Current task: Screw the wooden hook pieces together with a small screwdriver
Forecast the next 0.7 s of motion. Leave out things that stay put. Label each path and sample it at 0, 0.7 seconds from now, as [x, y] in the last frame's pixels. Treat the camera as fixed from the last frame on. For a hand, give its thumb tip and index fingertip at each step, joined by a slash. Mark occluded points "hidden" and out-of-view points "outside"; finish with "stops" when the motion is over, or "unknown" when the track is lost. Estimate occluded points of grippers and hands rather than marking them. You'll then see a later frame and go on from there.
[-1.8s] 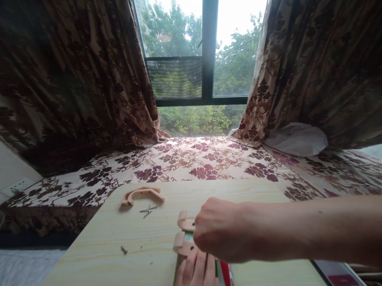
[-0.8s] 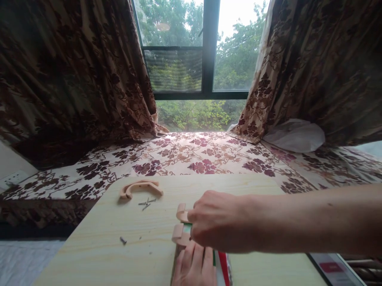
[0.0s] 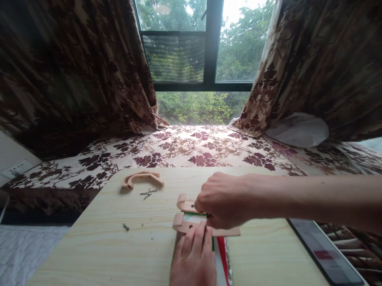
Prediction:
flat wooden hook piece with curled end: [203, 228] [193, 229]
right hand: [214, 216]/[212, 215] [210, 219]/[215, 231]

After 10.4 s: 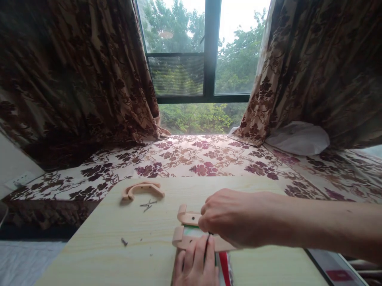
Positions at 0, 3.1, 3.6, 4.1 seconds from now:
flat wooden hook piece with curled end: [203, 242] hidden hidden [193, 243]
right hand: [221, 228]/[218, 236] [206, 241]/[217, 246] [214, 237]/[219, 241] [211, 234]/[216, 238]

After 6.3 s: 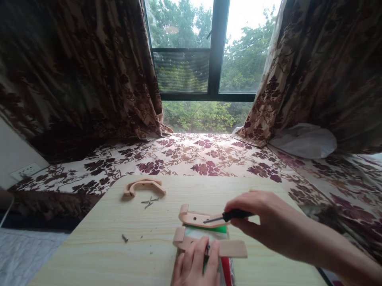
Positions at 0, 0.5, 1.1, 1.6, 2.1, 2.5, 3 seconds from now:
small black-handled screwdriver: [230, 215] [247, 232] [248, 238] [238, 236] [233, 232] [230, 234] [221, 222]
right hand: [236, 221]/[229, 221] [251, 238]/[242, 228] [250, 240]/[250, 236] [237, 238]/[237, 238] [233, 236]/[236, 238] [233, 240]/[233, 241] [228, 231]/[221, 225]

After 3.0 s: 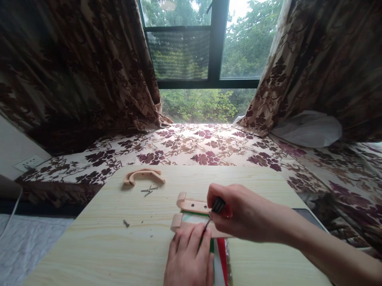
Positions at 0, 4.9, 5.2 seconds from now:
small black-handled screwdriver: [215, 210] [210, 215] [212, 215]
right hand: [222, 218]/[215, 212] [220, 222]/[212, 223] [220, 219]/[214, 222]

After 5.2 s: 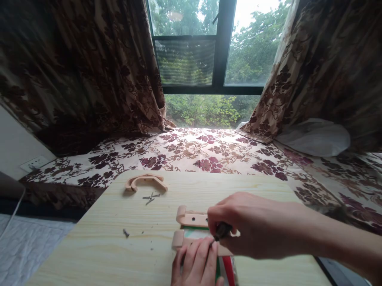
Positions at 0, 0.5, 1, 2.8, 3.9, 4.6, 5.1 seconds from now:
small black-handled screwdriver: [220, 232] [216, 226] [212, 239] hidden hidden hidden hidden
flat wooden hook piece with curled end: [207, 245] [209, 245] [209, 245] hidden [198, 245] [195, 243] [186, 243]
right hand: [229, 237]/[222, 240] [221, 233]/[219, 232] [221, 226]/[228, 235] [219, 234]/[220, 241] [221, 245]/[228, 260] [218, 244]/[225, 257] [215, 244]/[220, 256]

